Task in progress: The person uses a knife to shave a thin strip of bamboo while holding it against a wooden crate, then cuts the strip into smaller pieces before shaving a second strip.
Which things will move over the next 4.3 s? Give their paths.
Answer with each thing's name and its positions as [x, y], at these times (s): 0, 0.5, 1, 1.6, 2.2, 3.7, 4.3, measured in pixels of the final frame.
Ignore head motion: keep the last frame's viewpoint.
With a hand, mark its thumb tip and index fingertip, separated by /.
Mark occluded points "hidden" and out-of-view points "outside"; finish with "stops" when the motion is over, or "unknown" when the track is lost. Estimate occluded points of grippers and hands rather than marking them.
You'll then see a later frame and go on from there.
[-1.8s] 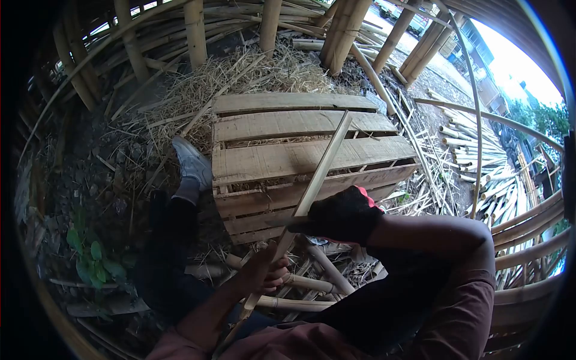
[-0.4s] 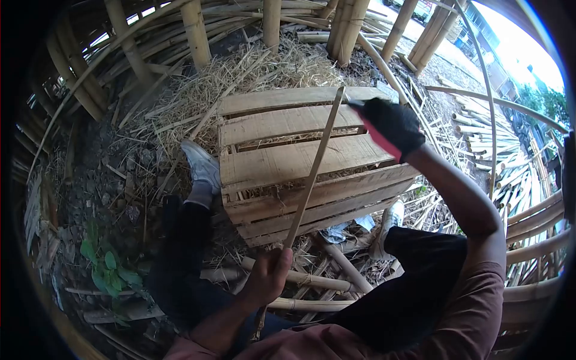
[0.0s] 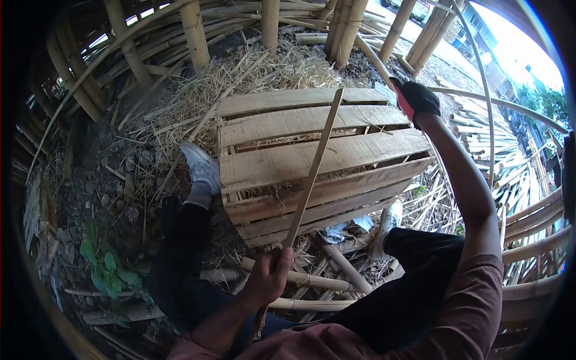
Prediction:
flat bamboo strip: [301, 209] [298, 215] [296, 210] [312, 215] [302, 217] stops
knife: [393, 81] [349, 103] [303, 211] [384, 92] [337, 98] [326, 127] [322, 139]
left hand: [287, 248]/[287, 266] [278, 239]/[280, 265] [270, 235]/[281, 264] [284, 247]/[288, 273] [283, 234]/[287, 260] stops
right hand: [391, 81]/[403, 94] [346, 115]/[357, 113] [307, 219]/[320, 204] [383, 91]/[397, 107] [347, 80]/[351, 101] [335, 108]/[347, 128] [332, 127]/[341, 132]

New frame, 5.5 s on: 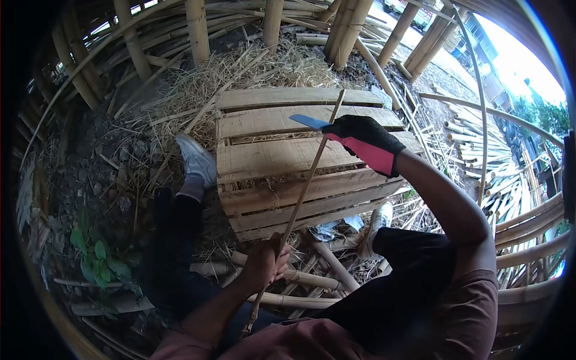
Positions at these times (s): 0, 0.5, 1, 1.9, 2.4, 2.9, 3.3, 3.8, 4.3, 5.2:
knife: [322, 126] [330, 114] [332, 129] [323, 128] [332, 124] [300, 204] [308, 154] [299, 216] [381, 101] [324, 181]
left hand: [278, 225]/[281, 254] [273, 227]/[277, 256] [274, 231]/[278, 260] [274, 231]/[275, 260] [275, 229]/[276, 260] [274, 231]/[277, 260] [274, 229]/[275, 260] [274, 231]/[279, 257] [278, 229]/[280, 253] [282, 247]/[275, 261]
right hand: [329, 129]/[331, 135] [335, 122]/[346, 135] [340, 127]/[346, 143] [330, 138]/[344, 156] [336, 140]/[344, 153] [309, 187]/[322, 202] [317, 160]/[320, 169] [314, 207]/[323, 202] [374, 97]/[387, 103] [332, 182]/[354, 174]

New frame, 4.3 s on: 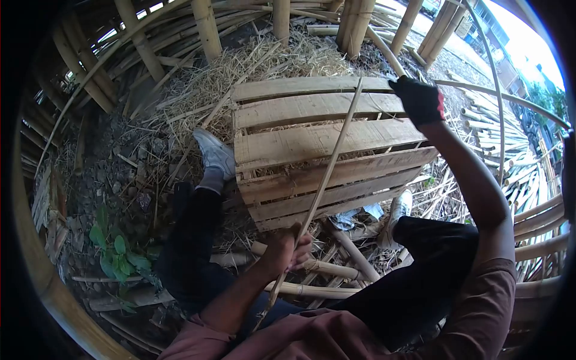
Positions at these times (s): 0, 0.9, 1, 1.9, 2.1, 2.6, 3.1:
flat bamboo strip: [316, 202] [319, 195] [317, 196] [320, 200] [321, 198] [317, 209] [310, 213]
knife: [394, 85] [341, 166] [336, 173] [397, 89] [341, 176] [322, 184] [310, 161]
left hand: [296, 216]/[299, 240] [301, 235]/[294, 248] [300, 234]/[294, 248] [302, 235]/[296, 250] [304, 233]/[297, 251] [299, 228]/[303, 250] [161, 146]/[157, 123]
right hand: [387, 82]/[400, 87] [349, 167]/[370, 159] [348, 171]/[364, 163] [395, 93]/[404, 93] [355, 172]/[362, 162] [330, 177]/[350, 161] [316, 168]/[337, 154]

